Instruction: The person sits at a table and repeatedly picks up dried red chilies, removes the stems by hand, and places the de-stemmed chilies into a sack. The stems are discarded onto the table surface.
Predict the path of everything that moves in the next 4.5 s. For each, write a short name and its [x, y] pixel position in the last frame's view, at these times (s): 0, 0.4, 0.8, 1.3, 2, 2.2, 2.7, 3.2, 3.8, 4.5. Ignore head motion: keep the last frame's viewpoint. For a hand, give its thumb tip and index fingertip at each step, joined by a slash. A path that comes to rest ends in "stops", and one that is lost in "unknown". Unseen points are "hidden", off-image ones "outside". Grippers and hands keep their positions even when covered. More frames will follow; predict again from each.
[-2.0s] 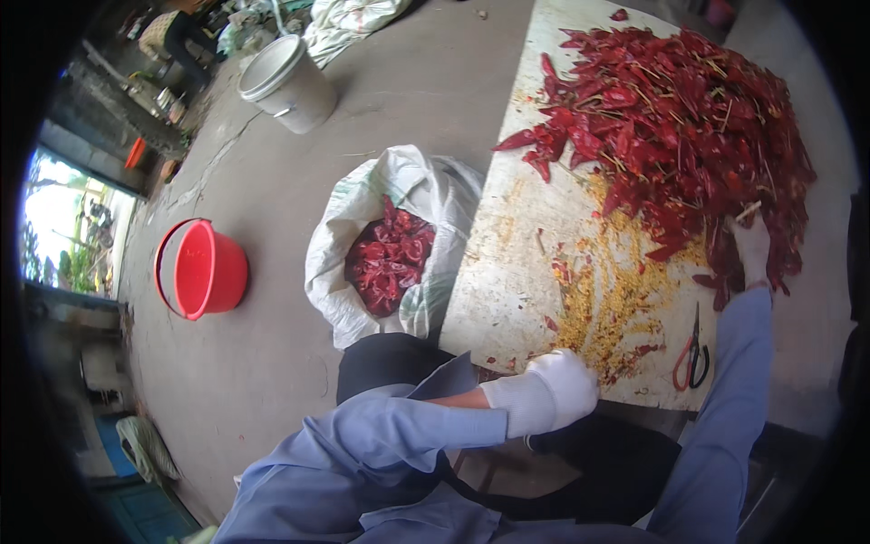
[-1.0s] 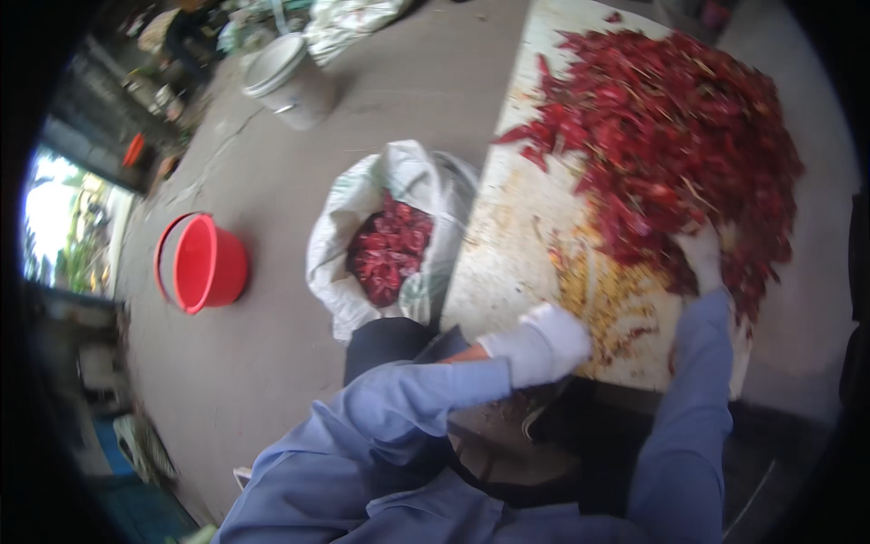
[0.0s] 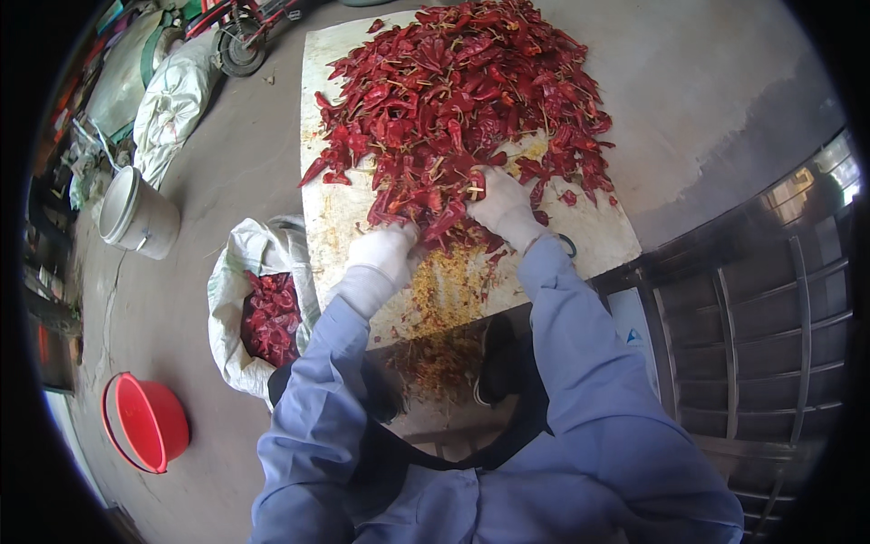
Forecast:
dried red chili: hidden [441, 210] [446, 199] [439, 189] [428, 195] [426, 191] [429, 209] [423, 210] [393, 210] hidden
long pale chili stem: hidden hidden hidden hidden hidden hidden hidden hidden [448, 197] [449, 172]
left hand: [421, 256]/[412, 236] [446, 226]/[427, 218] [438, 220]/[428, 214] [443, 198]/[426, 198] [433, 202]/[431, 181] [432, 202]/[431, 182] [436, 221]/[436, 223] [434, 214]/[436, 234] [408, 224]/[406, 224] [391, 212]/[379, 206]
right hand: [468, 203]/[477, 171] [449, 204]/[454, 179] [454, 212]/[460, 163] [459, 184]/[457, 179] [452, 179]/[443, 173] [444, 188]/[438, 177] [442, 199]/[434, 191] [441, 191]/[431, 187] [458, 202]/[456, 198] [472, 182]/[471, 174]

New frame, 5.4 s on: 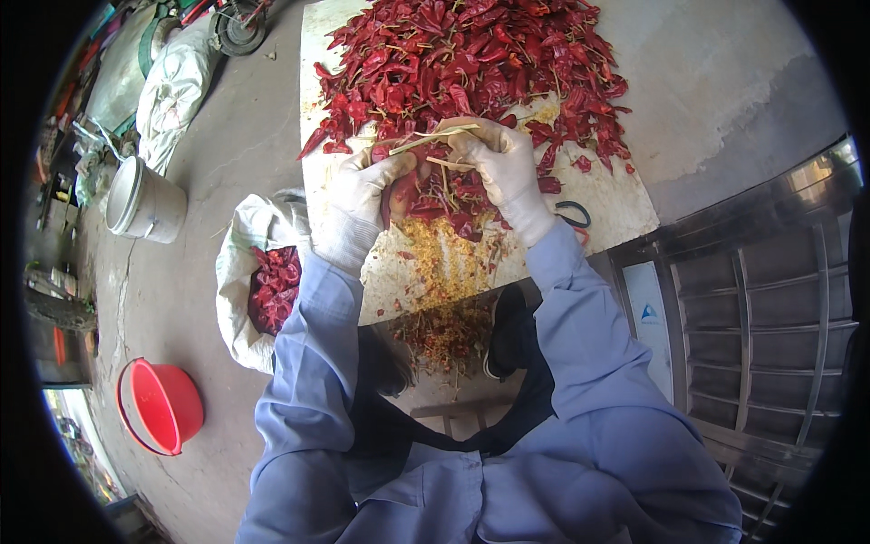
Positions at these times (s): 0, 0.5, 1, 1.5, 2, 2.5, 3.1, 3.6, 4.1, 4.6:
dried red chili: [394, 184] [401, 177] [406, 195] [256, 253] hidden hidden hidden hidden hidden hidden
long pale chili stem: [432, 136] [440, 139] [433, 154] [417, 256] [456, 227] [440, 320] hidden hidden hidden hidden
dried red chili: hidden hidden hidden hidden hidden hidden [474, 177] [426, 189] [430, 203] [436, 199]
left hand: [407, 157]/[411, 156] [419, 165]/[426, 163] [424, 201]/[424, 196] [270, 262]/[263, 256] [298, 207]/[298, 197] [381, 216]/[380, 210] [381, 208]/[378, 201] [425, 203]/[412, 180] [436, 216]/[427, 221] [442, 214]/[433, 222]
right hand: [452, 141]/[444, 129] [446, 145]/[434, 129] [440, 154]/[424, 160] [427, 259]/[403, 251] [457, 233]/[462, 228] [462, 287]/[452, 274] [476, 179]/[475, 166] [431, 192]/[426, 190] [437, 185]/[429, 177] [443, 179]/[434, 176]

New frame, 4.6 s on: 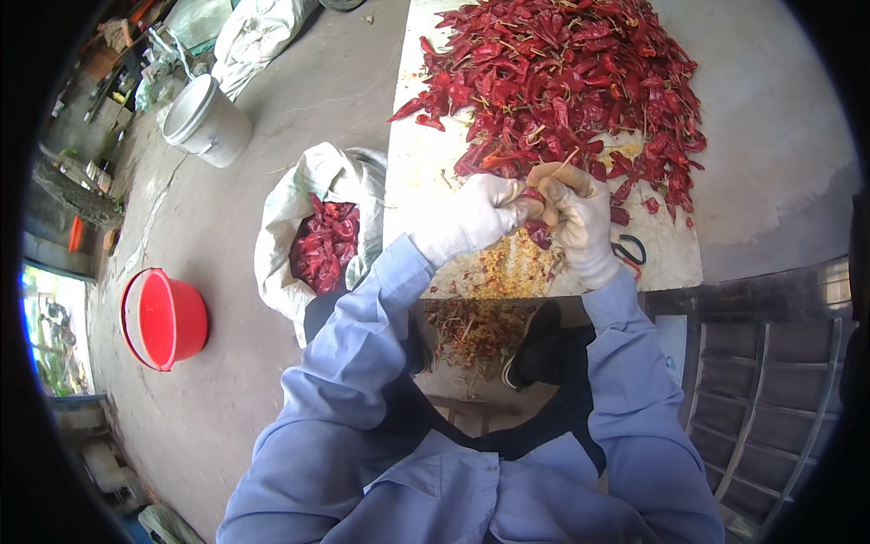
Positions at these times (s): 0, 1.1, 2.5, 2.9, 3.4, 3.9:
dried red chili: hidden [523, 237] [511, 204] [503, 201] [500, 196] [495, 225]
left hand: [533, 211]/[521, 217] [482, 189]/[483, 182] [524, 218]/[506, 199] [527, 217]/[519, 210] [517, 206]/[517, 197] [516, 235]/[512, 228]
right hand: [545, 180]/[535, 175] [524, 231]/[533, 224] [526, 192]/[521, 185] [522, 193]/[520, 177] [533, 179]/[526, 174] [530, 185]/[517, 188]

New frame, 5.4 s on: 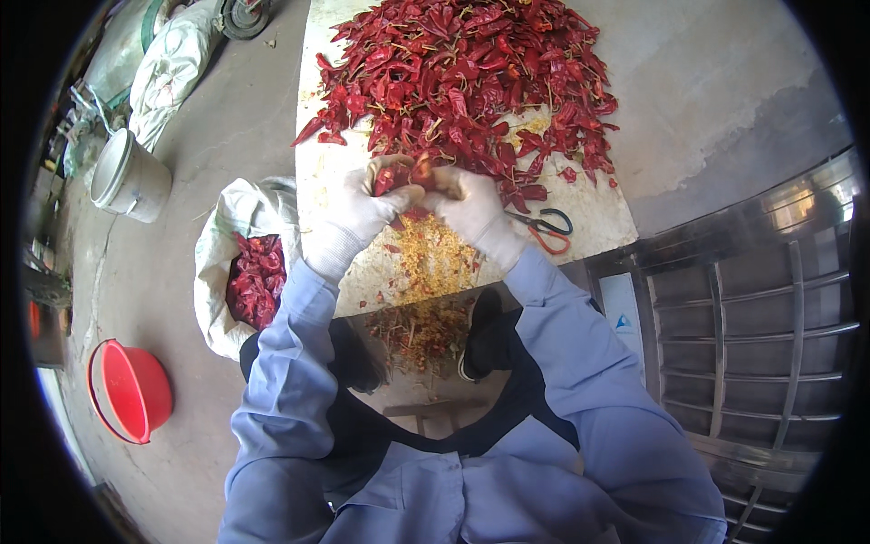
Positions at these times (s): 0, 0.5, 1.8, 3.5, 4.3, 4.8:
dried red chili: [387, 178] [338, 167] hidden hidden hidden hidden
dried red chili: [421, 173] [361, 184] hidden hidden hidden hidden
dried red chili: hidden [437, 169] [393, 185] hidden hidden hidden
forked pale chili stem: hidden hidden hidden [421, 197] [436, 173] [439, 158]
left hand: [416, 190]/[409, 163] [368, 169]/[368, 155] [400, 188]/[392, 173] [280, 198]/[279, 188] [399, 182]/[402, 173] [401, 167]/[410, 158]
right hand: [420, 196]/[419, 183] [451, 169]/[460, 160] [413, 165]/[413, 162] [435, 256]/[429, 251] [458, 205]/[455, 193] [464, 178]/[431, 163]

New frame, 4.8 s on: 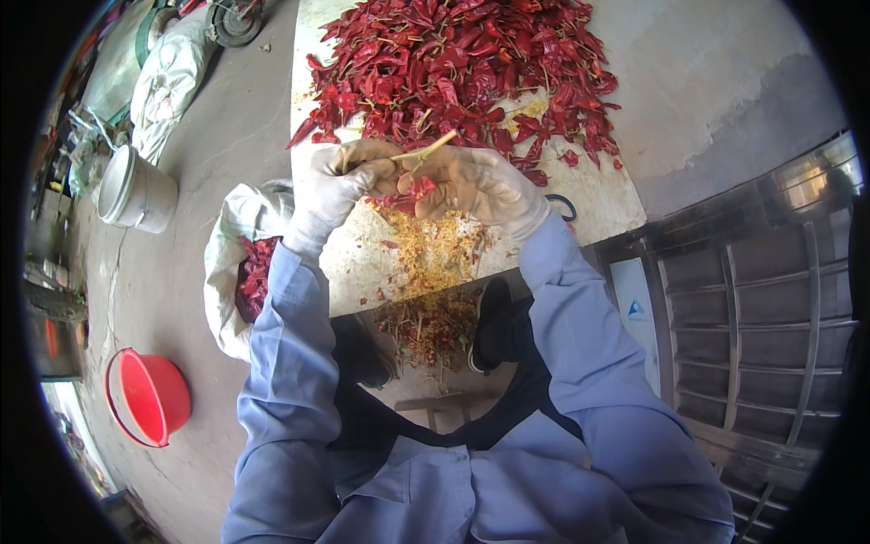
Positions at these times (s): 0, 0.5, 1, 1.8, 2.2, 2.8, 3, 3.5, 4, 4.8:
dried red chili: [420, 186] [404, 171] [413, 172] [407, 177] [409, 175] [408, 175] [408, 178] [402, 181] [405, 193] hidden
left hand: [385, 163]/[395, 152] [378, 151]/[385, 148] [409, 175]/[419, 173] [410, 182]/[415, 182] [405, 183]/[414, 175] [402, 180]/[410, 180] [402, 173]/[416, 180] [405, 185]/[412, 180] [395, 202]/[396, 188] [360, 185]/[359, 171]
right hand: [446, 170]/[415, 157] [426, 161]/[420, 156] [422, 173]/[420, 161] [422, 157]/[418, 153] [431, 153]/[427, 149] [424, 156]/[419, 149] [419, 159]/[415, 151] [419, 158]/[411, 153] [432, 155]/[423, 160] [425, 241]/[425, 235]

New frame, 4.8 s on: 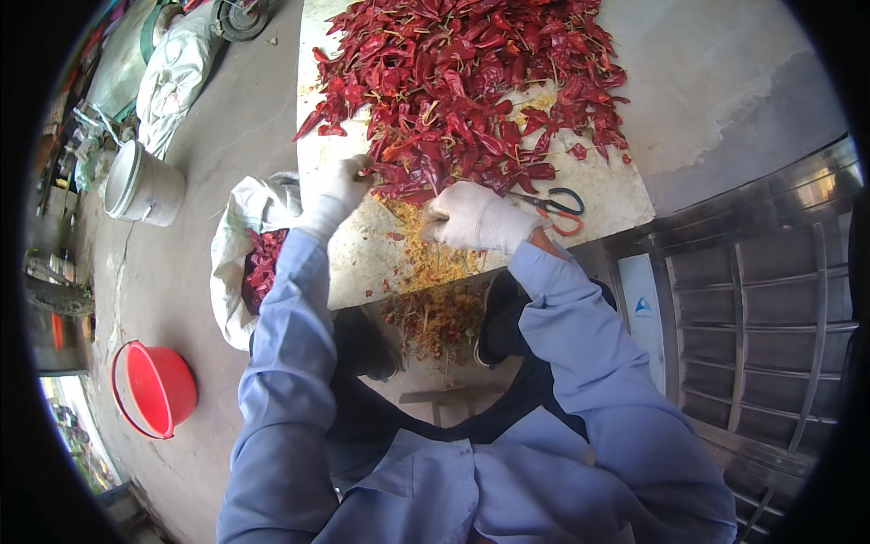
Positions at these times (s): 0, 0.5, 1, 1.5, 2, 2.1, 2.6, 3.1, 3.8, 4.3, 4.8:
long dried red chili: hidden [419, 181] [409, 182] [398, 220] [391, 231] [391, 238] [389, 269] [335, 204] [367, 228] [370, 242] [336, 277]
dried red chili: hidden hidden hidden hidden hidden hidden hidden [394, 153] [387, 164] [399, 176] [380, 222]
left hand: [366, 177]/[366, 163] [382, 186]/[381, 172] [396, 194]/[395, 177] [413, 181]/[410, 179] [415, 186]/[407, 194] [416, 193]/[404, 203] [422, 226]/[426, 215] [340, 149]/[353, 152] [394, 171]/[386, 163] [398, 186]/[393, 188] [385, 224]/[375, 214]
right hand: [431, 233]/[431, 227] [440, 203]/[437, 200] [415, 159]/[414, 167] [410, 165]/[405, 159] [414, 159]/[409, 152] [414, 157]/[409, 152] [426, 166]/[422, 168] [408, 176]/[407, 158] [394, 148]/[390, 140] [399, 145]/[393, 150] [428, 144]/[422, 146]

